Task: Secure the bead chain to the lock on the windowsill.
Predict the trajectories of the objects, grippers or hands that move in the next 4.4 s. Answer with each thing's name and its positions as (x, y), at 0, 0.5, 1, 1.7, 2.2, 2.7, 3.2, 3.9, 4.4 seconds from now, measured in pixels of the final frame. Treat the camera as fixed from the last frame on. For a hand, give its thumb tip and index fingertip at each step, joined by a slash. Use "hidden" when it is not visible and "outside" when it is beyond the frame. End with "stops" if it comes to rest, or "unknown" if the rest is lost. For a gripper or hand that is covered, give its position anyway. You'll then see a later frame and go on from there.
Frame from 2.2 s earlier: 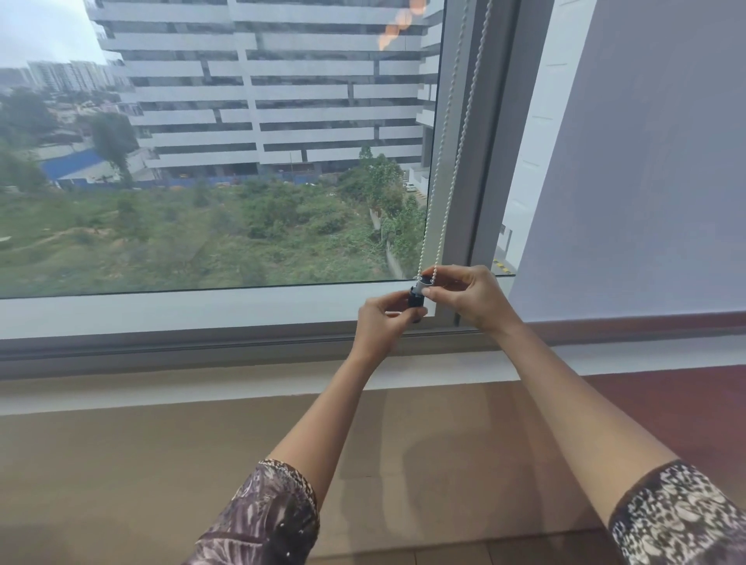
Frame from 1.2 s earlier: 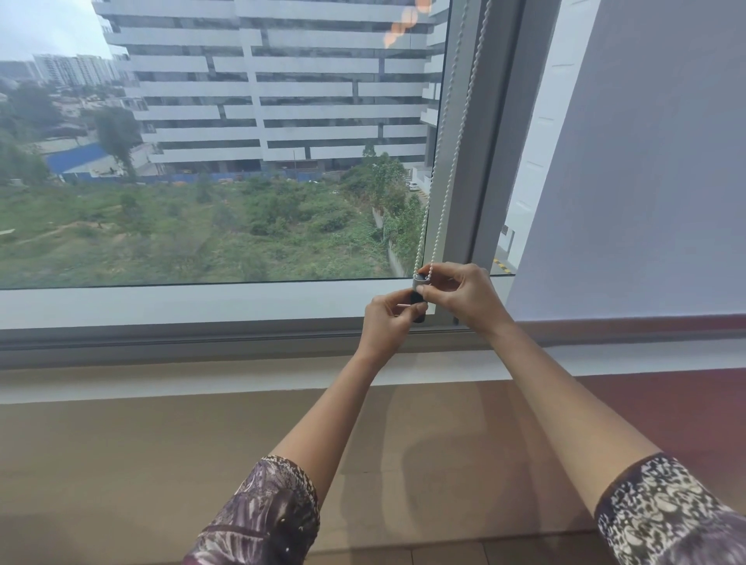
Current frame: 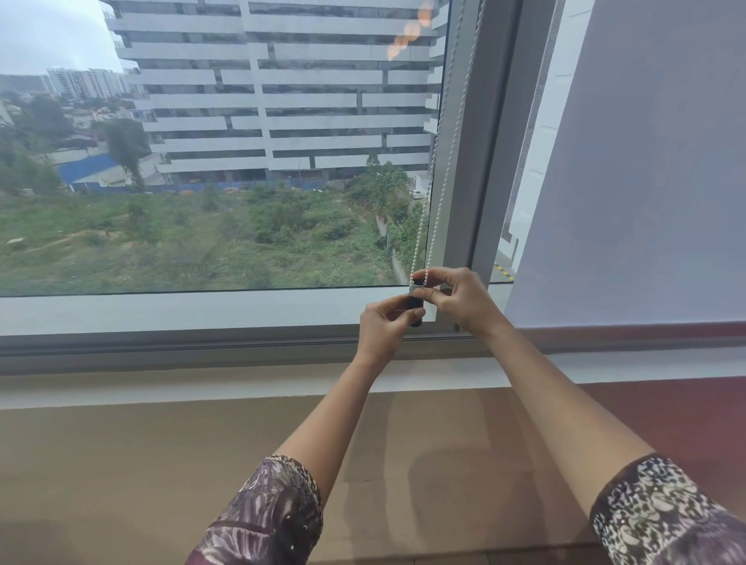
black cylindrical lock body: (415, 308) (412, 305) (423, 306) (422, 306) (425, 305) (431, 302) stops
small silver and black lock insert: (417, 284) (415, 284) (427, 284) (429, 287) (433, 285) (439, 281) (441, 281) (436, 283) (434, 287)
white bead chain loop: (445, 151) (445, 156) (461, 152) (468, 151) (465, 153) (476, 147) (479, 148) (480, 146) (473, 148)
left hand: (419, 313)/(421, 301) (420, 313)/(420, 300) (431, 316)/(430, 305) (441, 313)/(425, 309) (442, 307)/(427, 307) (447, 306)/(435, 302) (443, 310)/(444, 298) (434, 311)/(436, 303) (434, 312)/(439, 303)
right hand: (415, 291)/(413, 281) (414, 292)/(413, 279) (425, 294)/(422, 282) (425, 294)/(426, 283) (433, 293)/(431, 283) stops

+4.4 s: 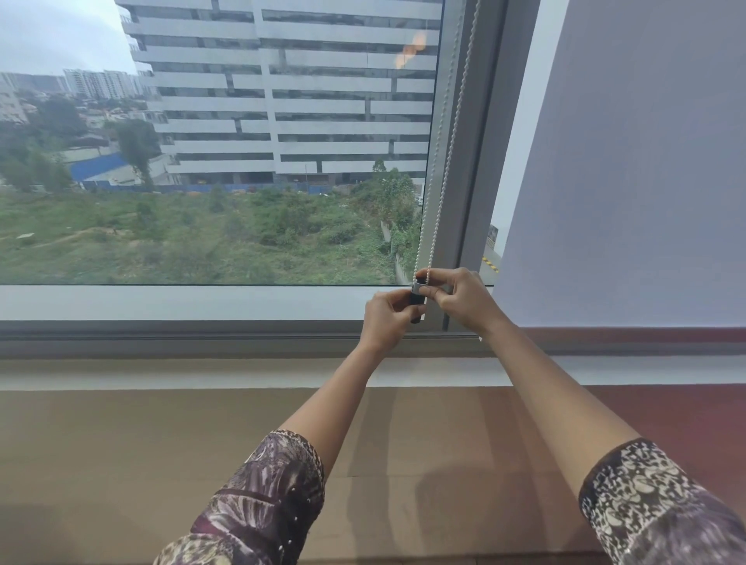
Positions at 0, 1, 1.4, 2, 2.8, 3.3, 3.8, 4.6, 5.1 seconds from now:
black cylindrical lock body: (416, 303) (412, 289) (366, 369) (372, 345) (377, 336) (378, 358) (374, 359) (382, 362) (382, 362)
small silver and black lock insert: (418, 284) hidden hidden (396, 292) (396, 292) (389, 292) (382, 291) (385, 294) (395, 291)
white bead chain loop: (443, 151) (478, 160) (487, 168) stops
left hand: (419, 309)/(423, 301) (420, 292)/(422, 286) (375, 371)/(367, 367) (381, 348)/(375, 343) (386, 342)/(381, 334) (385, 366)/(383, 356) (384, 365)/(378, 360) (368, 316)/(362, 315) (390, 293)/(392, 289)
right hand: (416, 287)/(415, 280) (410, 275)/(413, 245) (412, 386)/(420, 370) (410, 346)/(416, 334) (397, 305)/(395, 301) (391, 295)/(388, 284) (391, 290)/(382, 286) (383, 295)/(383, 290) (391, 297)/(394, 286)

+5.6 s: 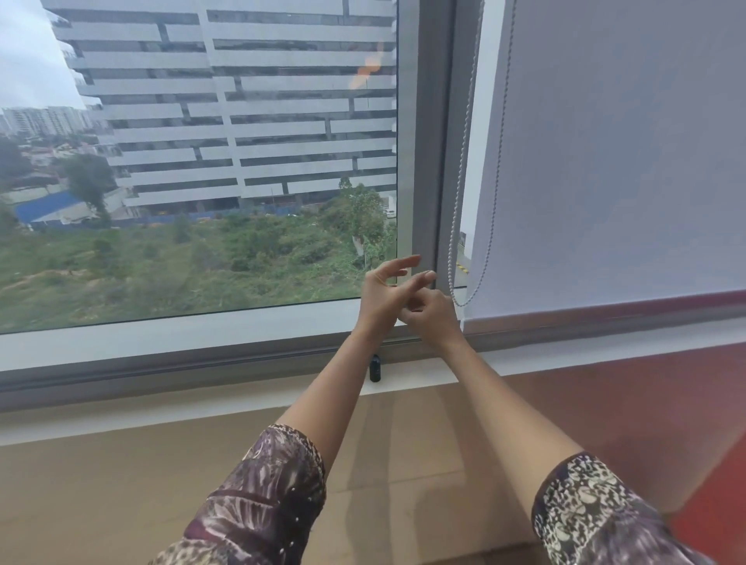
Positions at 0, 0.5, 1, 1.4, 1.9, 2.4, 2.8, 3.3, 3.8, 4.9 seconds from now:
black cylindrical lock body: (375, 368) (375, 368) (375, 368) (375, 368) (375, 368) (375, 368) (375, 368) (375, 368) (374, 368) (394, 312)
small silver and black lock insert: (391, 303) (401, 308) (412, 314) (397, 279) (385, 285) (377, 290) (382, 292) (390, 290) (388, 290) (398, 290)
white bead chain loop: (481, 157) (481, 157) (454, 150) (401, 150) (385, 154) (381, 160) (395, 169) (394, 176) (389, 178) (404, 186)
left hand: (432, 274)/(422, 263) (494, 278)/(480, 263) (427, 273)/(427, 267) (381, 274)/(381, 270) (374, 276)/(378, 275) (364, 290)/(367, 289) (370, 327)/(371, 328) (376, 320)/(378, 321) (377, 368)/(361, 359) (397, 321)/(398, 307)
right hand: (401, 311)/(399, 310) (419, 316)/(420, 306) (410, 326)/(404, 313) (393, 292)/(393, 273) (383, 293)/(380, 277) (378, 299)/(372, 284) (386, 298)/(382, 287) (391, 299)/(390, 282) (388, 300)/(384, 282) (401, 297)/(395, 284)

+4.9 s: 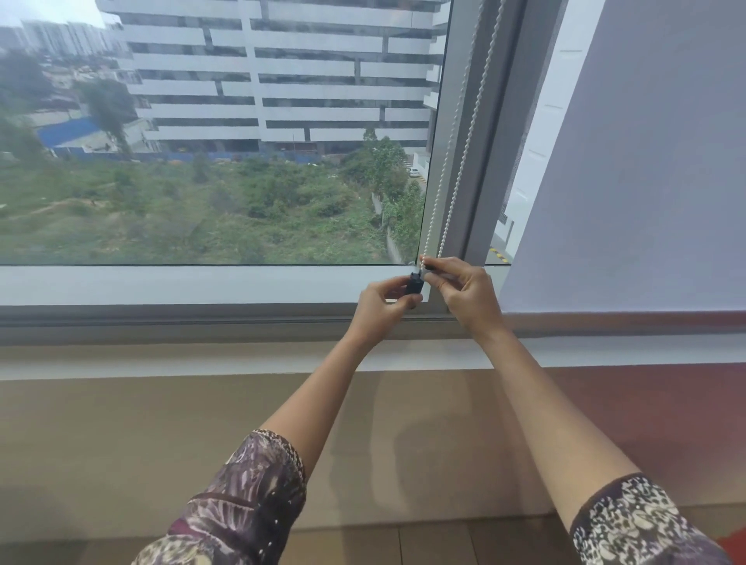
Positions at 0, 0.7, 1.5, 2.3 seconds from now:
white bead chain loop: (457, 140) (456, 132) (456, 124) (467, 114)
left hand: (418, 301)/(421, 285) (418, 300)/(424, 291) (424, 286)/(424, 279) (418, 307)/(424, 298)
right hand: (426, 275)/(421, 260) (418, 276)/(417, 258) (419, 271)/(423, 244) (418, 301)/(423, 281)

